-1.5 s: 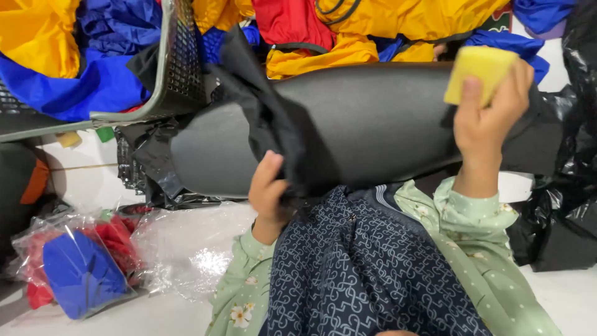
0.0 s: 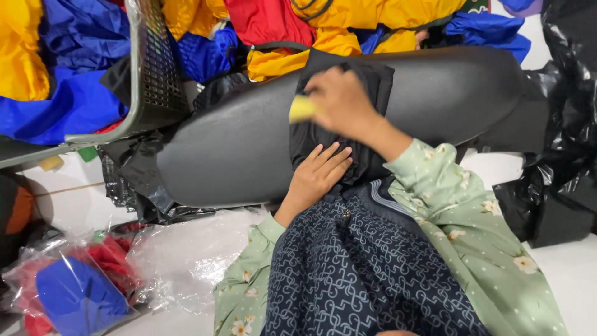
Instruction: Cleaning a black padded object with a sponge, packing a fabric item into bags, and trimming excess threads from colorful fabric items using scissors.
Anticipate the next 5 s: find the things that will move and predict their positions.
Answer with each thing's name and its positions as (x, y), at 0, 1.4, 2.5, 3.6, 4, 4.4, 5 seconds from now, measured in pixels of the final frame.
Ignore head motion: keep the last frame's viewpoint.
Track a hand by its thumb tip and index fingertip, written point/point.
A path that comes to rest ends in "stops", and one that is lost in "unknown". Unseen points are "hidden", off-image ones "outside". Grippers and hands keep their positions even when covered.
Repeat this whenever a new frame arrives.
yellow sponge: (302, 109) (374, 125) (410, 124) (435, 107) (481, 164) hidden hidden
black fabric cover: (343, 126) (351, 143) (377, 132) (382, 121) (386, 123) (381, 124) (352, 110)
left hand: (346, 167)/(352, 158) (359, 113)/(362, 76) (387, 130)/(385, 132) (369, 139)/(385, 128) (362, 139)/(382, 127) (381, 144)/(391, 141) (225, 227)/(198, 243)
right hand: (309, 108)/(316, 104) (377, 129)/(383, 120) (411, 129)/(415, 109) (433, 110)/(446, 108) (475, 168)/(491, 162) (435, 160)/(461, 99) (366, 127)/(338, 104)

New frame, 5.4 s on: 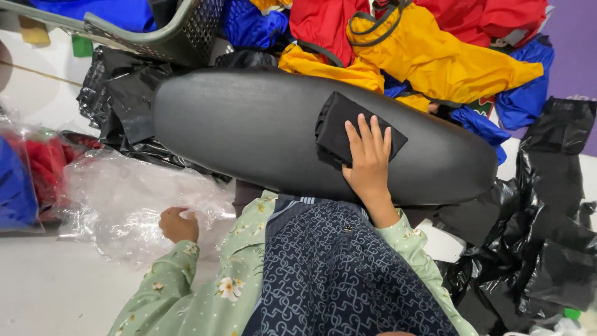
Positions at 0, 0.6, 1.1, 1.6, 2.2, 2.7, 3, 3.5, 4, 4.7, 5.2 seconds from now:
black fabric cover: (356, 133) (359, 132) (358, 131) (400, 124) (371, 163) (387, 161) (406, 174) (286, 187) (307, 184) (335, 160) (370, 114)
clear plastic bag: (149, 205) (185, 83) (266, 109) (255, 125) (254, 126) (248, 119) (290, 106) (231, 170) (256, 117) (240, 115) (308, 106)
left hand: (192, 213)/(187, 212) (226, 139)/(227, 123) (304, 173)/(285, 126) (212, 171)/(235, 153) (299, 151)/(309, 133) (283, 137)/(291, 123) (292, 135)/(314, 114) (254, 148)/(255, 136) (260, 132)/(284, 85) (259, 131)/(280, 93) (252, 142)/(228, 138)
right hand: (356, 152)/(346, 122) (356, 153)/(347, 121) (359, 150)/(349, 122) (400, 148)/(407, 135) (362, 166)/(354, 155) (382, 168)/(378, 152) (393, 194)/(400, 183) (296, 197)/(284, 183) (315, 195)/(302, 187) (345, 162)/(344, 140) (376, 127)/(381, 113)

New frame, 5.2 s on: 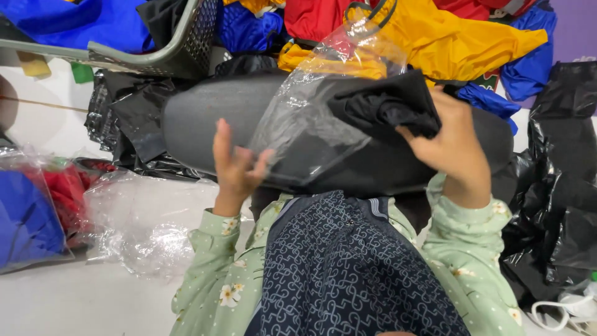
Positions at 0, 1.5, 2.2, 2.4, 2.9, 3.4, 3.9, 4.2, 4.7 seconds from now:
black fabric cover: (387, 107) (318, 216) (333, 183) (334, 183) (329, 170) (325, 163) (322, 160) (317, 165) (331, 157)
clear plastic bag: (322, 107) (316, 117) (328, 113) (330, 112) (322, 106) (318, 103) (322, 104) (311, 108) (336, 113)
left hand: (267, 149)/(248, 149) (298, 145)/(290, 146) (292, 156)/(299, 145) (290, 158)/(292, 138) (289, 169)/(269, 134) (287, 163)/(277, 146) (290, 162)/(268, 140) (315, 179)/(311, 160) (299, 170)/(308, 179)
right hand: (394, 120)/(398, 106) (327, 213)/(313, 208) (338, 175)/(332, 171) (343, 171)/(335, 168) (321, 184)/(310, 175) (318, 177)/(313, 172) (324, 171)/(321, 162) (319, 184)/(315, 171) (330, 169)/(318, 160)

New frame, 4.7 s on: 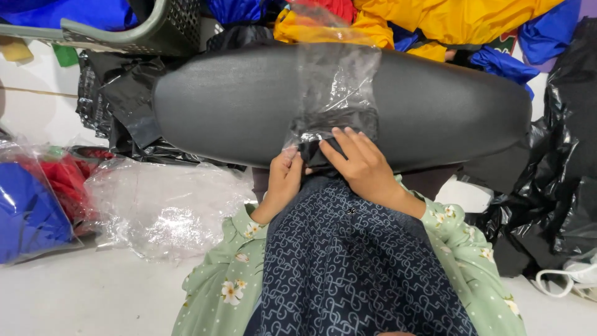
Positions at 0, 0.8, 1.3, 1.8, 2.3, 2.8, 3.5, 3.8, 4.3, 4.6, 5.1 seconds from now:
black fabric cover: (334, 138) (312, 121) (303, 112) (275, 76) (272, 82) (273, 78) (277, 87) (277, 86) (313, 107) stops
clear plastic bag: (338, 89) (294, 97) (291, 105) (291, 107) (295, 118) (291, 111) (300, 120) (298, 119) (326, 129) (322, 121) (317, 102)
left hand: (301, 152)/(311, 161) (317, 169)/(321, 163) (318, 180)/(325, 187) (309, 192)/(325, 191) (254, 114)/(242, 72) (293, 106)/(278, 70) (241, 145)/(259, 130) (284, 168)/(285, 152) (298, 179)/(307, 168) (286, 143)/(296, 133) (336, 160)/(343, 151)
right hand: (333, 151)/(320, 142) (308, 175)/(292, 150) (302, 191)/(296, 148) (271, 181)/(266, 106) (352, 117)/(340, 84) (279, 103)/(279, 60) (355, 84)/(334, 80) (340, 125)/(331, 116) (376, 137)/(365, 131) (377, 114)/(372, 120) (370, 103)/(371, 100)

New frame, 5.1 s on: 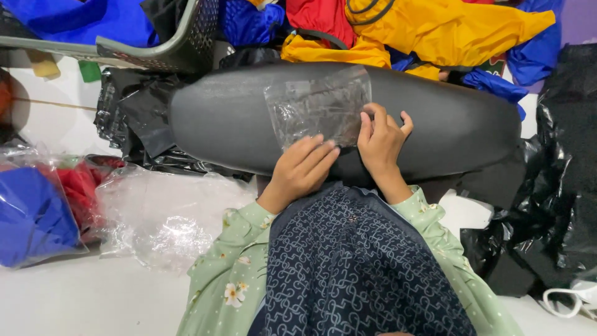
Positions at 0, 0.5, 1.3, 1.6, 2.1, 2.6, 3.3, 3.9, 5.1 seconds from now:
black fabric cover: (317, 114) (318, 105) (315, 98) (313, 97) (315, 118) (316, 127) (330, 107) (329, 105) (328, 114)
clear plastic bag: (317, 110) (318, 104) (315, 99) (314, 97) (313, 118) (314, 127) (329, 108) (328, 106) (327, 114)
left hand: (334, 161)/(340, 152) (330, 134)/(335, 105) (326, 120)/(322, 91) (325, 120)/(319, 90) (296, 131)/(304, 106) (235, 120)/(253, 95) (318, 115)/(308, 83) (317, 110)/(311, 81) (317, 116)/(308, 86)
right hand: (366, 112)/(367, 110) (317, 132)/(322, 93) (326, 111)/(326, 83) (324, 109)/(323, 82) (333, 118)/(328, 90) (336, 132)/(337, 103) (320, 125)/(328, 88) (315, 109)/(319, 75) (313, 113)/(320, 80)

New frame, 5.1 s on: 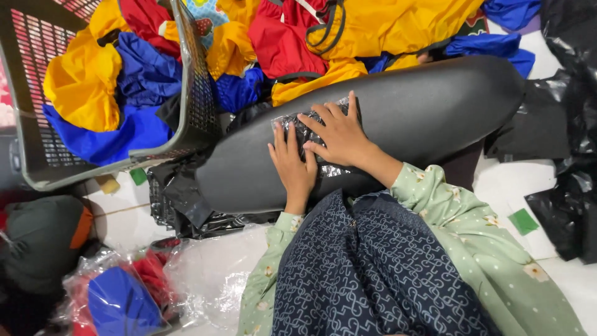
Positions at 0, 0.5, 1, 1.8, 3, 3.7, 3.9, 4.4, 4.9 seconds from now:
black fabric cover: (317, 140) (330, 150) (519, 99) (423, 103) (420, 109) (420, 108) (425, 108) (424, 104) (424, 100)
clear plastic bag: (317, 140) (329, 148) (511, 100) (417, 106) (416, 109) (415, 109) (419, 109) (419, 106) (419, 102)
black plastic mailer bag: (187, 194) (187, 194) (187, 194) (187, 194) (179, 190) (169, 181) (223, 167) (292, 144) (303, 144)
left hand: (309, 145)/(290, 124) (288, 159)/(275, 131) (268, 152)/(269, 142) (208, 233)/(188, 238) (210, 199)/(211, 202) (175, 168)/(179, 167) (294, 151)/(295, 141) (328, 166)/(317, 150) (266, 172)/(237, 160)
right hand: (303, 144)/(299, 115) (342, 149)/(348, 134) (534, 84)/(587, 68) (430, 98)/(451, 93) (427, 100)/(450, 96) (426, 101)/(449, 94) (430, 102)/(454, 97) (431, 99)/(452, 93) (428, 95)/(450, 88)

